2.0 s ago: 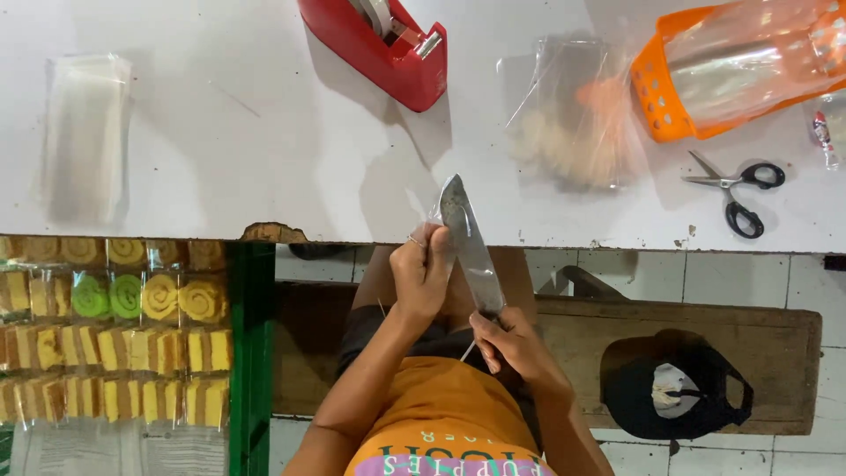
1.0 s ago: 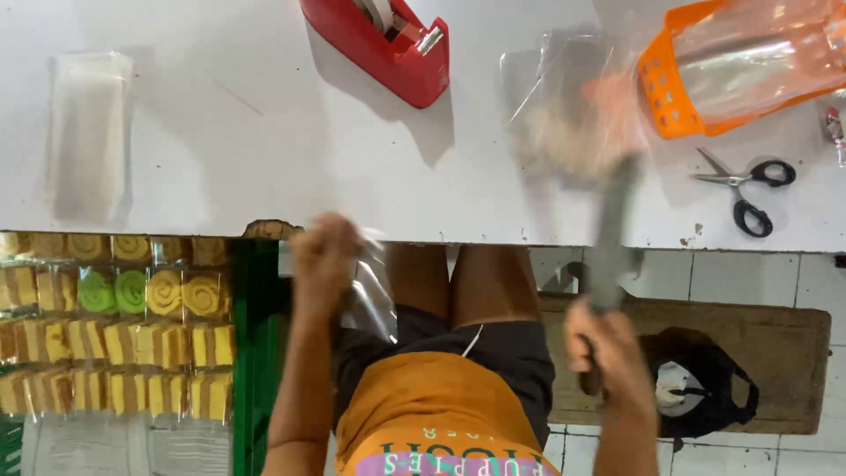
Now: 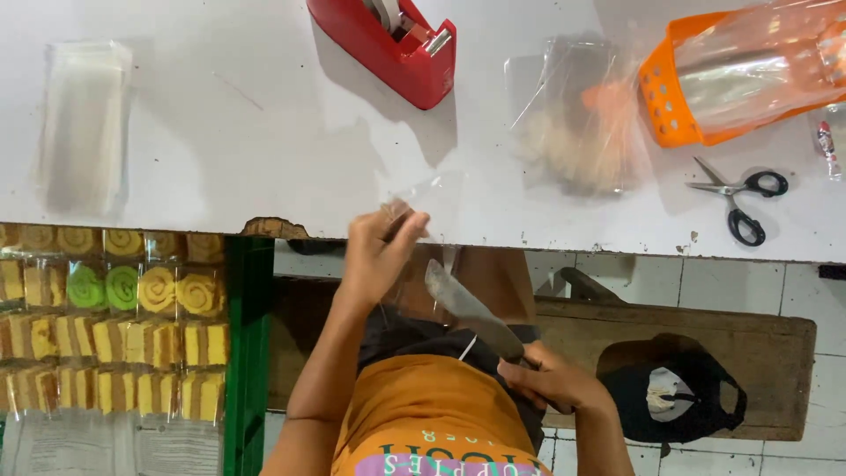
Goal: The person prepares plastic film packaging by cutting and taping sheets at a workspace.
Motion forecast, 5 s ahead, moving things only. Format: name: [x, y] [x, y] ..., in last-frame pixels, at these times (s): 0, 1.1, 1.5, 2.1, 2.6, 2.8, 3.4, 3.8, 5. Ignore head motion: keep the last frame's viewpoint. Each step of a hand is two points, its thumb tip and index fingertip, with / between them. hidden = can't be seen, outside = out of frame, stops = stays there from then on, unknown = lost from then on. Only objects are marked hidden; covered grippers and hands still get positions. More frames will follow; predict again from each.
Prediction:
kitchen knife with dark handle: [494, 333] [513, 309] [508, 308] [501, 303] [493, 310] [498, 311] [497, 305] [495, 302] [565, 285]
clear plastic sleeve: [420, 251] [451, 287] [460, 259] [452, 256] [448, 255] [448, 273] [454, 302] [462, 290] [386, 310]
left hand: [425, 218]/[425, 240] [462, 266]/[462, 272] [461, 266]/[449, 283] [452, 256]/[465, 255] [447, 253]/[459, 244] [436, 246]/[450, 239] [463, 273]/[431, 300] [469, 285]/[452, 299] [416, 285]/[407, 288]
right hand: [501, 365]/[515, 376] [525, 333]/[520, 358] [531, 322]/[519, 356] [511, 324]/[497, 353] [504, 328]/[486, 358] [509, 328]/[496, 361] [513, 323]/[505, 352] [516, 313]/[510, 346] [571, 317]/[558, 338]

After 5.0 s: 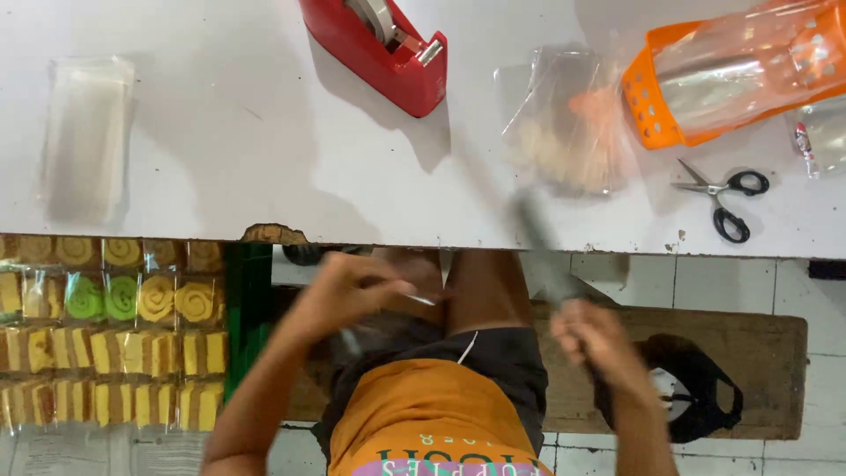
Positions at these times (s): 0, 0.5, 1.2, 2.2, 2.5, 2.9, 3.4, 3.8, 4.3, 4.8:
kitchen knife with dark handle: [560, 286] [543, 263] [579, 265] [346, 113] [353, 118] stops
clear plastic sleeve: [386, 312] [526, 127] hidden hidden hidden hidden hidden hidden hidden hidden
thin bundle of clear plastic sleeves: hidden hidden hidden [88, 135] [107, 108] [431, 186] [453, 198] [469, 209] [456, 208] [465, 200]
left hand: [414, 287]/[406, 290] [490, 126]/[500, 159] [512, 89]/[506, 38] [101, 150]/[31, 146] [132, 175]/[131, 171] [439, 198]/[402, 154] [434, 195]/[433, 161] [442, 197]/[451, 190] [438, 200]/[448, 194] [432, 196]/[440, 191]
right hand: [567, 317]/[555, 338] [530, 297]/[507, 302] [574, 296]/[543, 280] [375, 133]/[363, 97] [373, 200]/[383, 143] [464, 190]/[468, 175] [472, 197]/[494, 153] [477, 201]/[487, 166] [469, 220]/[484, 156] [499, 202]/[508, 160]

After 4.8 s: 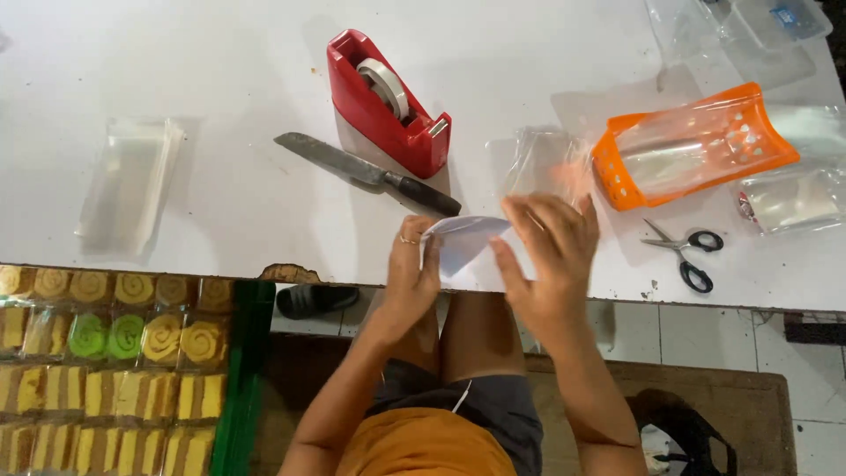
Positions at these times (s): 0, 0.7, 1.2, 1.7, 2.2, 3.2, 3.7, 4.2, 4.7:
black-handled scissors: [683, 250] [683, 250] [683, 250] [683, 250] [683, 250] [683, 250] [683, 250] [693, 263] [698, 300]
thin bundle of clear plastic sleeves: [463, 241] [431, 265] [411, 255] [466, 252] [414, 242] [422, 269] [420, 283] [420, 273] [415, 287]
left hand: [434, 238]/[442, 232] [506, 338]/[457, 265] [429, 243]/[442, 218] [460, 250]/[486, 230] [431, 236]/[418, 199] [477, 290]/[470, 275] [483, 278]/[479, 286] [470, 278]/[466, 302] [477, 294]/[476, 290]
right hand: [493, 238]/[500, 204] [506, 244]/[511, 237] [472, 274]/[467, 256] [496, 275]/[500, 249] [487, 282]/[493, 253] [486, 275]/[484, 278] [512, 276]/[506, 273] [709, 282]/[713, 256] [698, 321]/[711, 311]

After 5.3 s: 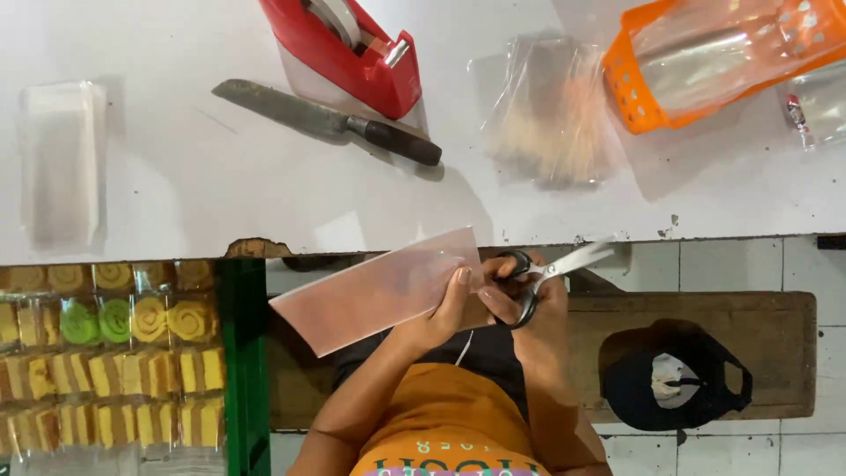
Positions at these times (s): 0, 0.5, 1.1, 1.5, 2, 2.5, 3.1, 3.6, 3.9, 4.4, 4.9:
black-handled scissors: [542, 275] [484, 309] [473, 315] [471, 314] [470, 317] [470, 319] [470, 316] [471, 314] stops
thin bundle of clear plastic sleeves: [379, 290] [365, 289] [354, 300] [351, 308] [351, 307] [350, 315] [352, 320] [356, 307] [355, 311] [356, 315] [359, 318]
left hand: [471, 275]/[471, 296] [461, 274]/[462, 292] [453, 279]/[469, 307] [445, 282]/[439, 298] [451, 276]/[453, 295] [451, 282]/[449, 299] [450, 287]/[446, 311] [453, 286]/[444, 304] [456, 296]/[445, 309] [455, 295]/[444, 308] [455, 307]/[440, 317]
right hand: [489, 284]/[496, 275] [455, 351]/[471, 306] [444, 353]/[469, 309] [443, 349]/[472, 326] [442, 354]/[471, 330] [442, 355]/[475, 334] [445, 355]/[478, 329] [445, 349]/[483, 327] [448, 349]/[484, 328] [446, 344]/[479, 327] [442, 344]/[480, 326]

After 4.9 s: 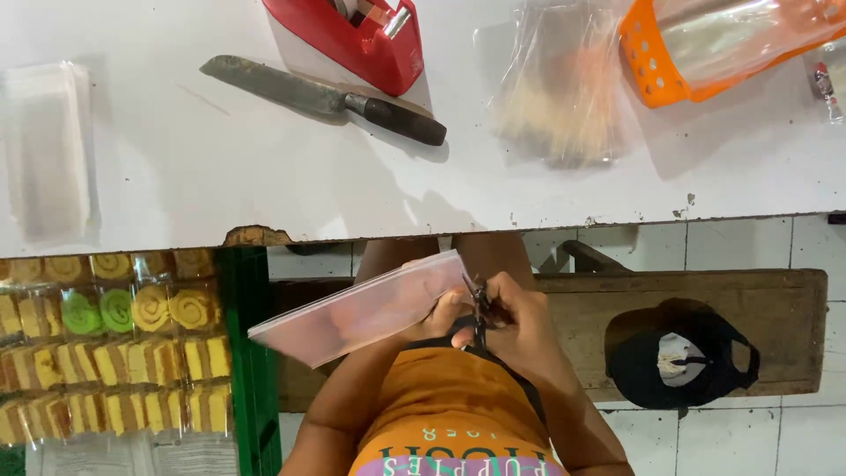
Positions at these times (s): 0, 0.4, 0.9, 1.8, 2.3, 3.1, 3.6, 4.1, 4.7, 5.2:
kitchen knife with dark handle: [322, 99] [322, 99] [322, 99] [322, 99] [322, 99] [322, 99] [322, 99] [322, 99] [325, 96] [487, 187]
black-handled scissors: [478, 300] [478, 299] [479, 299] [476, 296] [476, 297] [784, 171] [766, 154] stops
thin bundle of clear plastic sleeves: [362, 308] [365, 304] [382, 292] [389, 291] [393, 284] [418, 274] [286, 188] [205, 155] [220, 155] [220, 155]
left hand: [460, 295]/[445, 306] [465, 302]/[455, 309] [469, 299]/[458, 305] [477, 299]/[467, 303] [473, 296]/[476, 292] [445, 292]/[429, 316] [205, 161]/[204, 170] [143, 112]/[135, 56] [170, 137]/[163, 143] [305, 163]/[276, 140]
right hand: [448, 335]/[487, 316] [452, 331]/[489, 316] [452, 332]/[487, 314] [451, 331]/[487, 313] [448, 326]/[481, 313] [758, 190]/[799, 183] [769, 174]/[800, 133] [690, 161]/[714, 104] [390, 146]/[381, 98] [491, 285]/[486, 264]

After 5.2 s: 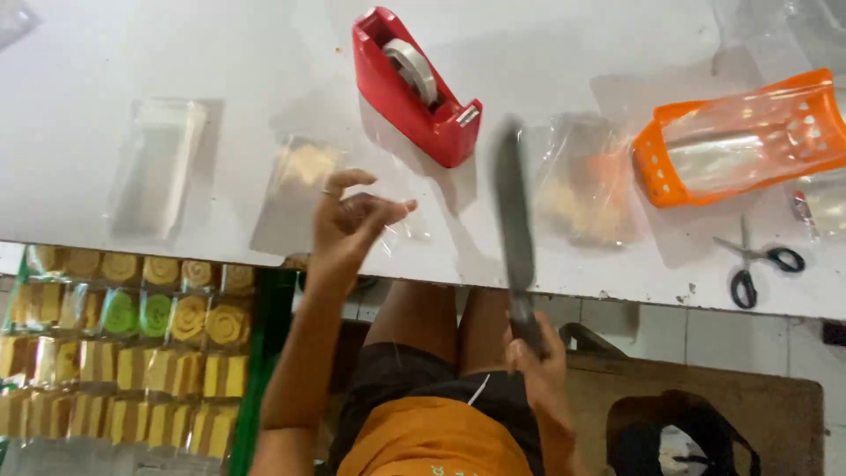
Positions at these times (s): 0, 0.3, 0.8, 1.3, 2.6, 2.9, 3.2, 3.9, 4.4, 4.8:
kitchen knife with dark handle: [520, 251] [533, 338] [517, 334] [524, 296] [514, 300] [513, 295] [521, 294] [534, 314] [610, 280] [539, 257]
clear plastic sleeve: [399, 219] [421, 167] [460, 180] [491, 264] [500, 293] [489, 296] [507, 291] [505, 324] [516, 334] [508, 325]
left hand: [389, 206]/[369, 186] [449, 202]/[428, 170] [478, 223]/[454, 182] [500, 292]/[509, 271] [489, 278]/[465, 305] [488, 276]/[472, 306] [504, 298]/[471, 324] [538, 332]/[515, 362] [516, 336]/[489, 355] [505, 297]/[514, 299]
right hand: [514, 338]/[510, 320] [522, 393]/[525, 394] [526, 389]/[528, 381] [521, 359]/[530, 355] [515, 355]/[519, 342] [515, 352]/[520, 347] [537, 343]/[550, 356] [591, 310]/[601, 339] [578, 338]/[561, 329] [527, 304]/[544, 313]

